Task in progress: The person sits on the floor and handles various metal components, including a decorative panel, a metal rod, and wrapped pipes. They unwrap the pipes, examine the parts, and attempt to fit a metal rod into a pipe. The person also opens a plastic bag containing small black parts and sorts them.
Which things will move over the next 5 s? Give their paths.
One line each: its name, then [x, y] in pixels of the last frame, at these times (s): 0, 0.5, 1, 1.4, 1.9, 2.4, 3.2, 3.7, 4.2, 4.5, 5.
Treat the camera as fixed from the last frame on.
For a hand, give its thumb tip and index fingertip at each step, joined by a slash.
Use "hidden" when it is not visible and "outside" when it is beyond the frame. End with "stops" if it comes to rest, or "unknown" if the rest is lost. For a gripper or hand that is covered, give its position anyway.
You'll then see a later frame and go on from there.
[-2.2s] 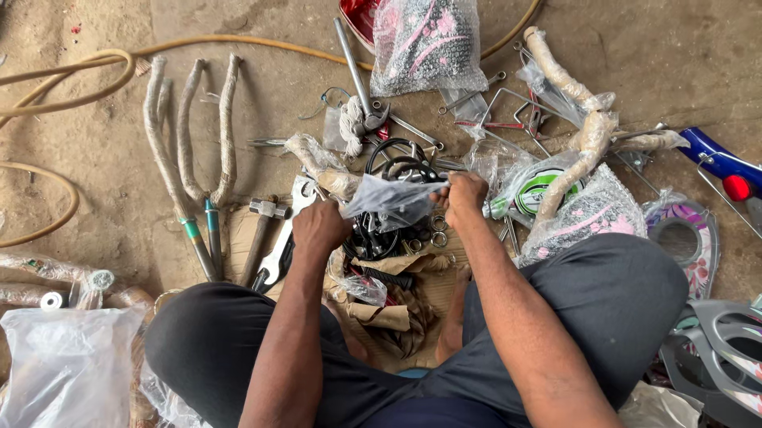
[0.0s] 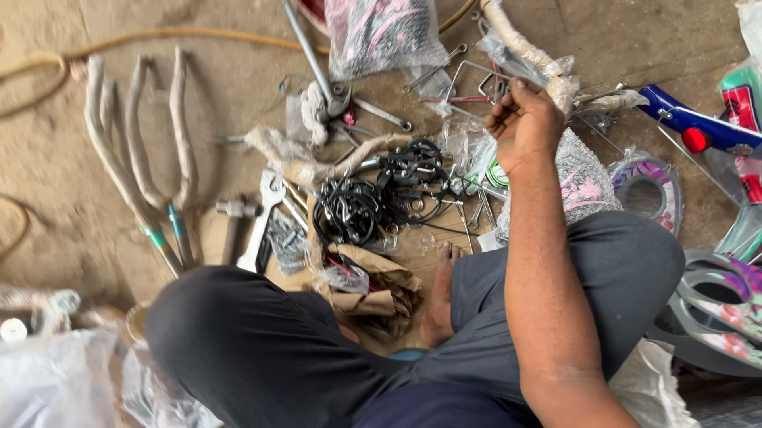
coiled black cable: [348, 212] [348, 212] [345, 211] [340, 216] [275, 123] [314, 127] [333, 122] [348, 145] [432, 114] outside [592, 1]
right hand: [522, 80]/[517, 81] [417, 148]/[418, 143] [348, 212]/[353, 207] [356, 176]/[353, 180] [434, 174]/[456, 156] [413, 178]/[428, 142] [345, 154]/[348, 121] [381, 147]/[378, 133] [470, 112]/[468, 107] outside [488, 12]/[487, 6]

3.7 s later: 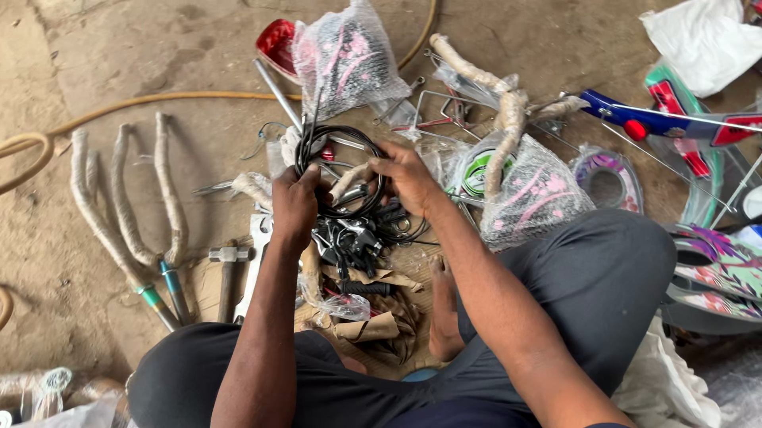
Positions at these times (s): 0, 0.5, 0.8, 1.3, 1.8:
coiled black cable: [339, 170] [410, 135] outside [528, 26] [528, 26]
left hand: [317, 163]/[324, 176] [367, 184]/[356, 180] [366, 189]/[353, 186] [367, 190]/[358, 188] [357, 200]/[349, 198]
right hand: [372, 163]/[367, 152] [446, 123]/[443, 120] outside [443, 44]/[441, 39] [445, 53]/[451, 42]

